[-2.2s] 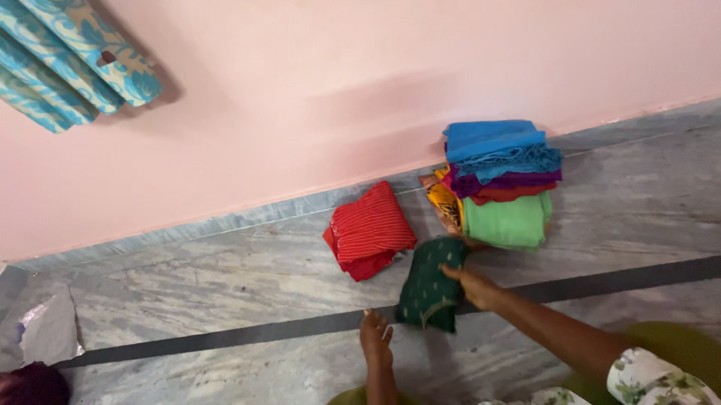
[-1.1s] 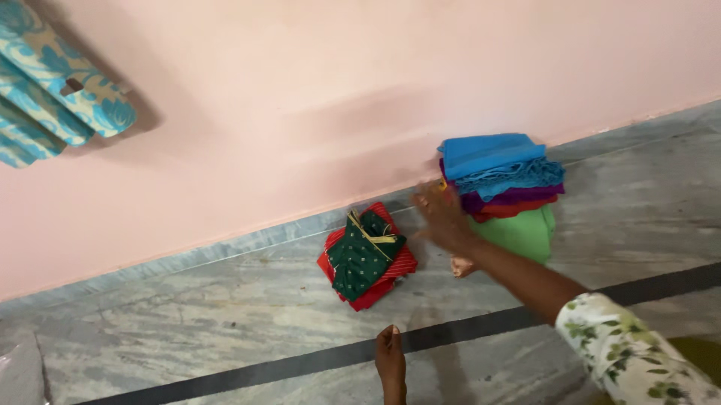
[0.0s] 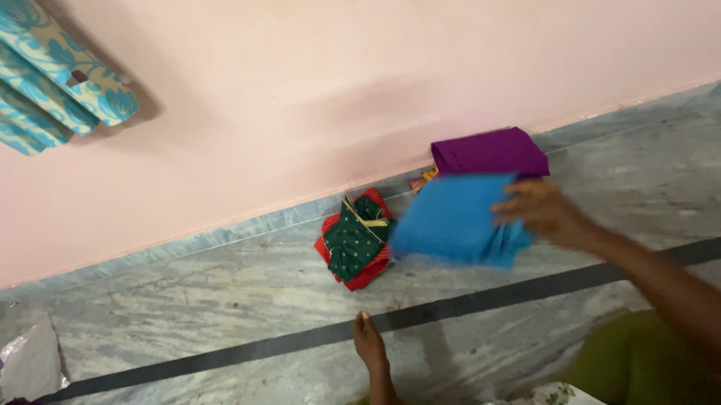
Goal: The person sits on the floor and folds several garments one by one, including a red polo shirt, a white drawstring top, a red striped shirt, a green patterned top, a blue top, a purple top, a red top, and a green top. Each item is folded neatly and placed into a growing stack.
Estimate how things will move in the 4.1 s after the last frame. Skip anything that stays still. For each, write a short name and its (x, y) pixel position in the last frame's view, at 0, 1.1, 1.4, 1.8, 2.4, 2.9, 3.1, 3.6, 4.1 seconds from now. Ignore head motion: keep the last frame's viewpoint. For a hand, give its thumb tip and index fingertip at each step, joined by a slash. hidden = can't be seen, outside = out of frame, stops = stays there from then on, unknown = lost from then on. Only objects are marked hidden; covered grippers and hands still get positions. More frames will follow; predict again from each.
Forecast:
blue garment: (462, 219) (420, 308) (421, 311) (410, 321) (422, 318) (475, 299) (478, 309) (487, 303) (486, 298)
left hand: (365, 312)/(363, 312) (346, 348)/(346, 347) (414, 318)/(394, 310) (459, 330)/(444, 315) (384, 321)/(396, 309) (308, 342)/(314, 329) (316, 343)/(318, 333) stops
right hand: (530, 220)/(508, 217) (480, 304)/(493, 272) (485, 306)/(488, 296) (467, 333)/(464, 308) (476, 302)/(469, 287) (636, 228)/(648, 219) (595, 226)/(613, 210) (495, 371)/(479, 355) (479, 353)/(466, 338)

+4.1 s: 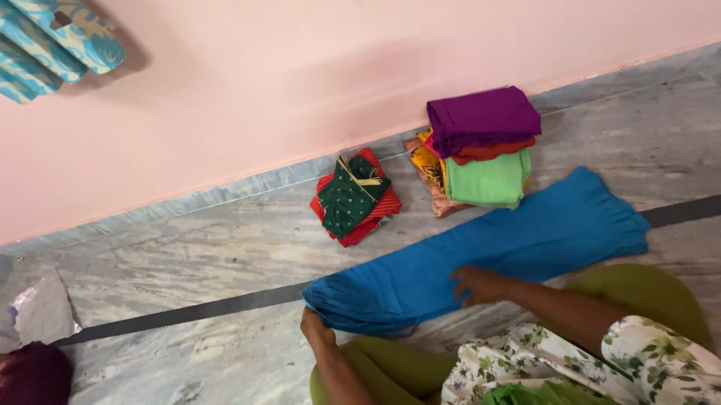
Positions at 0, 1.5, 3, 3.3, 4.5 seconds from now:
blue garment: (473, 256) (471, 259) (429, 279) stops
left hand: (307, 298)/(313, 291) (312, 295)/(314, 290) (278, 326)/(277, 322) (277, 322)/(277, 319) (280, 318)/(275, 321)
right hand: (464, 308)/(453, 294) (469, 251)/(462, 244) (536, 270)/(548, 249) (524, 273)/(523, 247) (564, 212)/(576, 201)

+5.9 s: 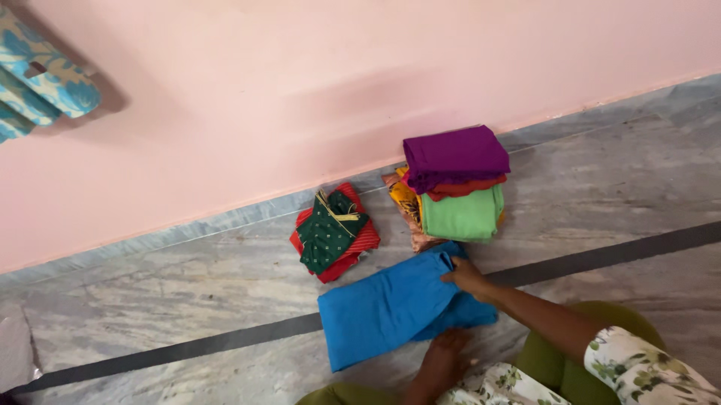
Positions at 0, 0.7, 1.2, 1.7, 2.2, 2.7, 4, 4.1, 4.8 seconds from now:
blue garment: (400, 305) (404, 298) (404, 295) (405, 293) (428, 289) (433, 292) (385, 281) (373, 271) (324, 213)
left hand: (474, 365)/(471, 338) (415, 353)/(390, 338) (354, 323)/(321, 330) (355, 309)/(345, 307) (448, 348)/(441, 337) (438, 351)/(419, 337) (341, 303)/(358, 283) (322, 303)/(344, 281) (321, 296)/(337, 287)
right hand: (440, 278)/(438, 268) (468, 257)/(468, 241) (440, 305)/(432, 277) (425, 278)/(425, 273) (424, 280)/(419, 266) (455, 267)/(449, 242) (403, 260)/(400, 257) (391, 247)/(392, 231) (341, 236)/(332, 212)

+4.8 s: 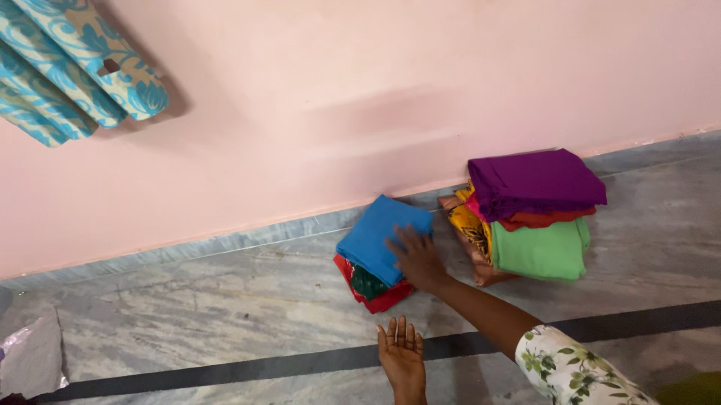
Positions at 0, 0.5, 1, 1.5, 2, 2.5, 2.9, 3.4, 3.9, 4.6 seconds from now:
purple garment: (535, 182) (535, 182) (536, 184) (537, 156) (480, 327) (474, 320) (435, 337) (431, 339) (432, 355) (536, 321)
left hand: (377, 329)/(394, 320) (390, 330)/(402, 324) (400, 333)/(408, 328) (400, 331)/(406, 327) (412, 336)/(400, 331) (468, 348)/(463, 330) (395, 381)/(408, 377) (467, 355)/(450, 346) (459, 350)/(444, 340) (345, 359)/(342, 351)
right hand: (400, 264)/(393, 238) (451, 240)/(453, 216) (532, 215)/(525, 181) (584, 162)/(587, 137) (543, 314)/(541, 282) (516, 344)/(515, 314) (511, 320)/(527, 296) (496, 331)/(489, 314) (481, 351)/(472, 347) outside

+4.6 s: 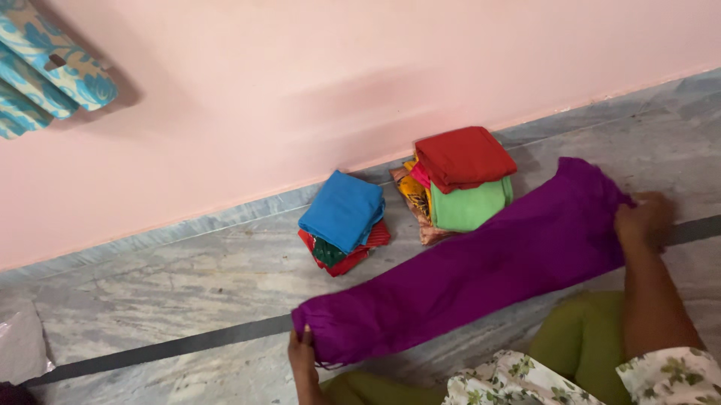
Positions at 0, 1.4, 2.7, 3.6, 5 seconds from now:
purple garment: (467, 270) (406, 309) (412, 305) (416, 307) (430, 303)
left hand: (304, 322)/(303, 317) (251, 365)/(240, 370) (258, 363)/(250, 366) (263, 354)/(246, 361) (399, 327)/(378, 317)
right hand: (619, 205)/(639, 197) (525, 249)/(535, 230) (472, 240)/(478, 242) (484, 251)/(491, 249) (457, 269)/(467, 242)

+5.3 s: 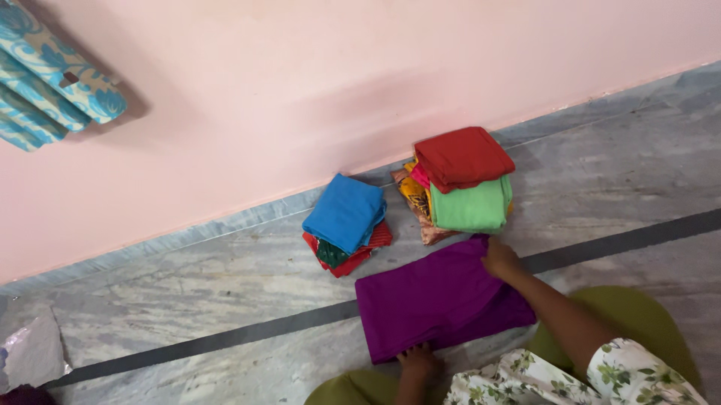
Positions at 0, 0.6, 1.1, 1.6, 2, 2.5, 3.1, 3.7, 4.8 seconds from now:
purple garment: (439, 299) (438, 298) (424, 298) (408, 299) (434, 291) (439, 288) (440, 288) (429, 289) (339, 210)
left hand: (444, 361)/(422, 339) (382, 317)/(352, 318) (369, 333)/(362, 337) (359, 324)/(349, 314) (485, 341)/(482, 333) (461, 359)/(437, 332) (452, 345)/(446, 358) (398, 304)/(407, 295) (366, 290)/(389, 283)
right hand: (480, 257)/(490, 242) (470, 270)/(477, 249) (465, 286)/(466, 243) (427, 276)/(430, 278) (428, 279)/(423, 268) (450, 262)/(454, 251) (446, 267)/(466, 262) (440, 267)/(435, 275) (344, 213)/(352, 205)

